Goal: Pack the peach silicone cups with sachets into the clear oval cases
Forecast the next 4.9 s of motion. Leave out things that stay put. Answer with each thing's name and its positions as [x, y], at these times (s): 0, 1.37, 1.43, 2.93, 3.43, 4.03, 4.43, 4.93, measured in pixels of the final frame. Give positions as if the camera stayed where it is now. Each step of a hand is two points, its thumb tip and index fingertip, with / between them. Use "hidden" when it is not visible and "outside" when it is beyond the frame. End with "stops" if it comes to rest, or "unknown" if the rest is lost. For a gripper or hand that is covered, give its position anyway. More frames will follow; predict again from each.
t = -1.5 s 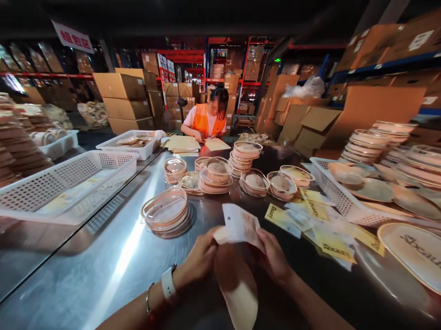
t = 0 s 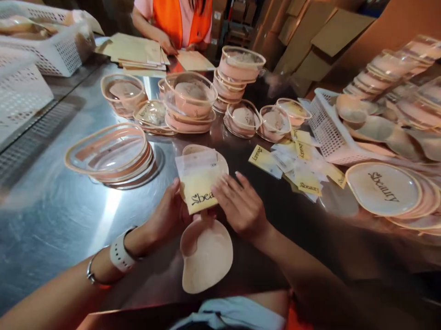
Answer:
peach silicone cup pair: [205, 220] [223, 179] [229, 177] [212, 179] [192, 185] [200, 213] [206, 205] [209, 181]
yellow and white sachet: [201, 182] [208, 203] [216, 198] hidden hidden hidden hidden hidden
clear oval case: [110, 156] [110, 156] [110, 156] [203, 191] [194, 223] [199, 247] [204, 242] [211, 209]
right hand: [220, 200]/[211, 188] [238, 194]/[212, 190] [250, 193]/[219, 186] [239, 192]/[228, 181] [225, 192]/[211, 180] [234, 242]/[223, 211] [235, 225]/[223, 204] [230, 189]/[221, 177]

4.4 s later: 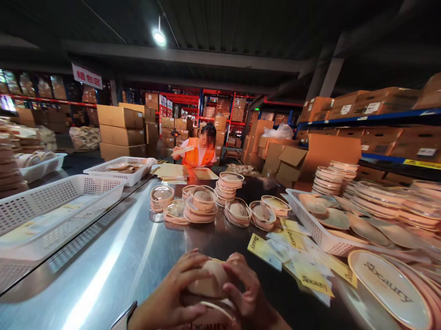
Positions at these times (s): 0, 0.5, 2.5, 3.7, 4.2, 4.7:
peach silicone cup pair: [209, 278] [211, 261] [205, 261] hidden hidden hidden
clear oval case: [207, 310] [213, 287] [204, 268] [109, 222] [77, 240] [77, 240]
clear oval case: [238, 212] [238, 212] [238, 212] [238, 212] [233, 226] [204, 256]
left hand: [201, 312]/[210, 272] [201, 290]/[207, 255] [187, 261]/[188, 241] [106, 227]/[113, 216] [150, 239]/[151, 227] [190, 252]/[192, 236]
right hand: [227, 290]/[219, 271] [226, 266]/[219, 256] [234, 255]/[238, 273] [233, 236]/[232, 225] [237, 231]/[236, 230] [232, 252]/[230, 250]

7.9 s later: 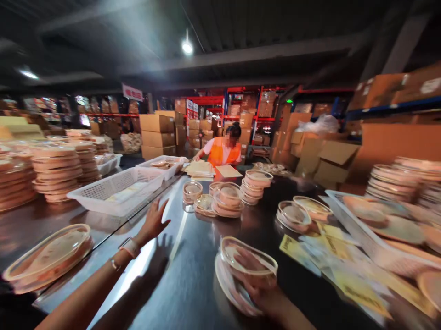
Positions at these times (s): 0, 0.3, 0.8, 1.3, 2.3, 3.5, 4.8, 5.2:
clear oval case: [245, 273] [241, 273] [235, 268] [241, 284] [222, 242] [199, 223] stops
peach silicone cup pair: hidden hidden [246, 273] [246, 280] [262, 246] [257, 247] hidden [230, 305]
yellow and white sachet: hidden hidden hidden hidden hidden [229, 268] hidden [219, 236]
yellow and white sachet: [300, 254] [300, 254] [300, 254] [300, 254] [300, 254] [300, 254] [288, 248] [274, 243]
left hand: [170, 221]/[168, 202] [225, 262]/[229, 233] [219, 260]/[222, 246] [221, 269]/[228, 259] [207, 251]/[211, 248] [223, 266]/[222, 263] unknown
right hand: [235, 277]/[230, 267] [251, 258]/[237, 249] [238, 282]/[237, 259] [234, 291]/[229, 269] [239, 286]/[230, 264] [253, 257]/[250, 248] [289, 258]/[285, 243] [283, 246]/[278, 245]

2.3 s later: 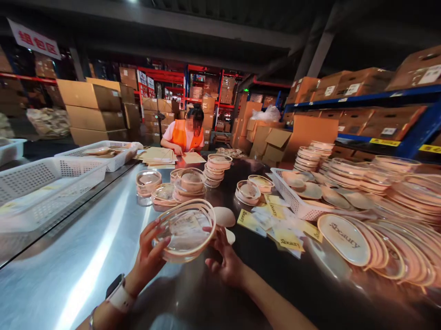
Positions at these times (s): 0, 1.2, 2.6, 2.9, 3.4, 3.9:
clear oval case: [185, 230] [157, 216] stops
peach silicone cup pair: [224, 223] [220, 224] hidden [195, 288] [195, 288] [193, 283]
yellow and white sachet: hidden [194, 252] hidden [181, 225] stops
yellow and white sachet: [252, 222] [252, 222] [245, 218] [234, 216] [216, 231] [213, 234]
left hand: [169, 242]/[172, 241] [187, 251]/[187, 249] unknown
right hand: [204, 265]/[195, 248] [217, 234]/[214, 227] [245, 226]/[242, 214] [241, 217]/[237, 218] [227, 246]/[218, 249] [220, 243]/[216, 250]

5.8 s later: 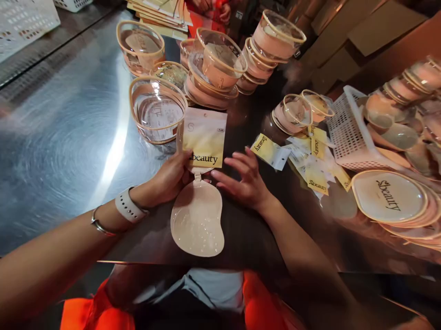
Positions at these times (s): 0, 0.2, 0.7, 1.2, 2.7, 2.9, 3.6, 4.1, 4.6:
clear oval case: [158, 110] [158, 110] [158, 110] [158, 110] [158, 110] [158, 110] [158, 110] [149, 98] [173, 128]
peach silicone cup pair: [197, 188] [195, 186] [197, 190] [197, 191] [198, 194] [197, 192] [245, 148] [255, 148] [264, 147]
yellow and white sachet: [204, 138] [204, 140] [207, 139] [209, 138] [213, 141] [211, 145] hidden hidden hidden
left hand: [195, 152]/[200, 154] [195, 152]/[197, 156] [194, 155]/[201, 153] [196, 155]/[206, 151] [195, 156]/[204, 154] [201, 156]/[208, 157] [219, 162]/[221, 144] [154, 111]/[156, 104] [146, 101]/[150, 91]
right hand: [219, 180]/[215, 173] [213, 194]/[210, 196] [213, 198]/[215, 203] [213, 199]/[216, 206] [215, 205]/[212, 210] [226, 194]/[216, 198] unknown

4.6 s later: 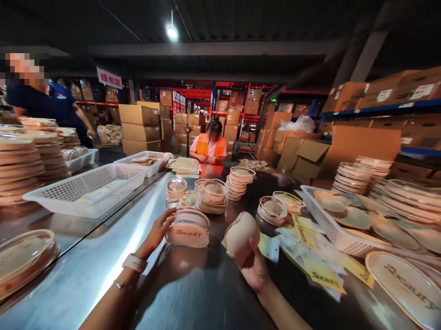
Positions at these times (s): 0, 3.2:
clear oval case: [187, 229] [205, 249]
left hand: [176, 217]/[177, 210] [216, 257]/[226, 239]
right hand: [249, 238]/[240, 239] [223, 253]/[228, 270]

